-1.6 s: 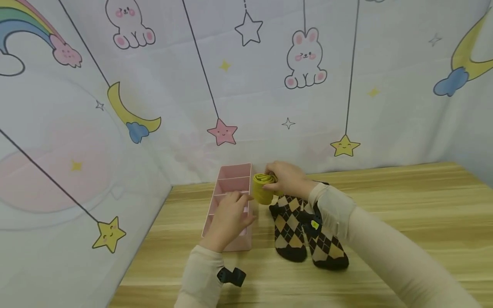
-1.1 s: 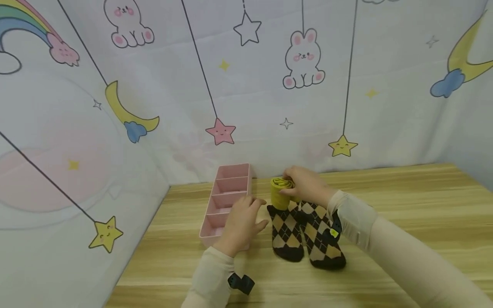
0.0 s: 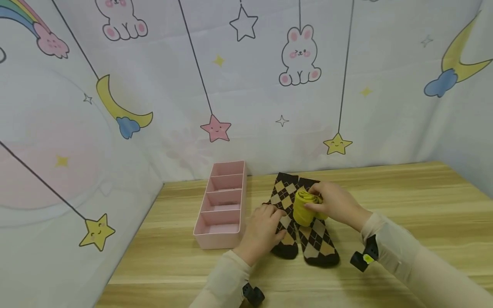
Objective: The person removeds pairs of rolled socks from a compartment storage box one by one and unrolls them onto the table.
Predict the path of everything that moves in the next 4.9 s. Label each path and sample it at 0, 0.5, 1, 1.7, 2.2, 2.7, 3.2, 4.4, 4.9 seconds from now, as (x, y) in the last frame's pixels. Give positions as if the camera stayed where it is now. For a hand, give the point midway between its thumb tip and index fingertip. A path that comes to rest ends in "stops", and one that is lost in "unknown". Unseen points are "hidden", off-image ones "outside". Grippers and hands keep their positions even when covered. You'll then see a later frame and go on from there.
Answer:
yellow sock with bear design: (305, 208) (317, 219) (328, 227) (339, 227) (341, 228) (340, 230) (341, 234) (340, 239) (341, 239)
yellow sock with bear design: (305, 210) (317, 221) (327, 229) (338, 228) (340, 228) (339, 230) (340, 233) stops
left hand: (281, 221) (287, 224) (301, 230) (323, 232) (325, 230) (325, 229) (324, 228) (325, 229) (324, 240)
right hand: (301, 201) (314, 209) (328, 219) (336, 216) (339, 214) (338, 223) (337, 228) (334, 235) (334, 232)

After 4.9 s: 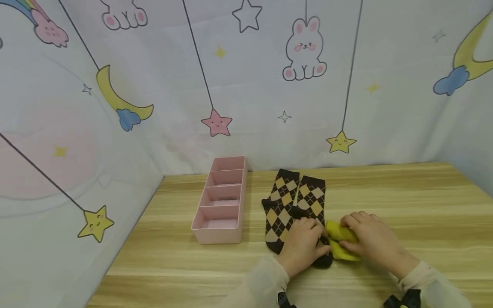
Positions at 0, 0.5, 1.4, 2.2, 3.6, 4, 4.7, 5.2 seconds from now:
yellow sock with bear design: (340, 240) (345, 240) (344, 234) (344, 233) (345, 226) stops
yellow sock with bear design: (339, 237) (343, 236) (341, 229) (341, 227) hidden hidden hidden hidden
left hand: (323, 239) (332, 254) (332, 255) (331, 250) (331, 249) unknown
right hand: (334, 232) (335, 224) (336, 210) (333, 214) (338, 195) (338, 192) (333, 195) (332, 201)

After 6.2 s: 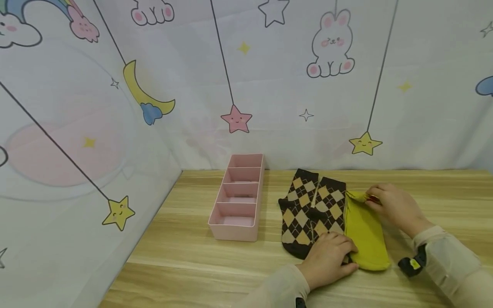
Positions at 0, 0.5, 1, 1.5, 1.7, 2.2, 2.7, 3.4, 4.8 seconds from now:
yellow sock with bear design: (367, 232) (366, 228) (366, 226) (365, 225) (365, 226) (365, 226) (365, 226) (365, 222) (391, 221)
left hand: (351, 256) (352, 257) (352, 258) (352, 258) (352, 258) (352, 258) (353, 259) (354, 257) (382, 256)
right hand: (359, 199) (361, 186) (357, 180) (353, 177) (352, 178) (350, 179) (352, 180) (356, 178) (379, 177)

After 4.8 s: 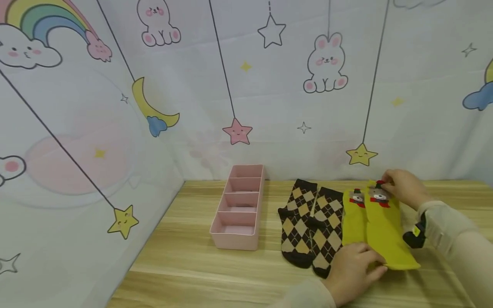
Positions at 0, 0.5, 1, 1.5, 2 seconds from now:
yellow sock with bear design: (387, 228) (395, 234) (397, 240) (397, 244) (398, 245)
left hand: (379, 262) (388, 270) (392, 276) stops
right hand: (375, 185) (383, 191) (384, 195) stops

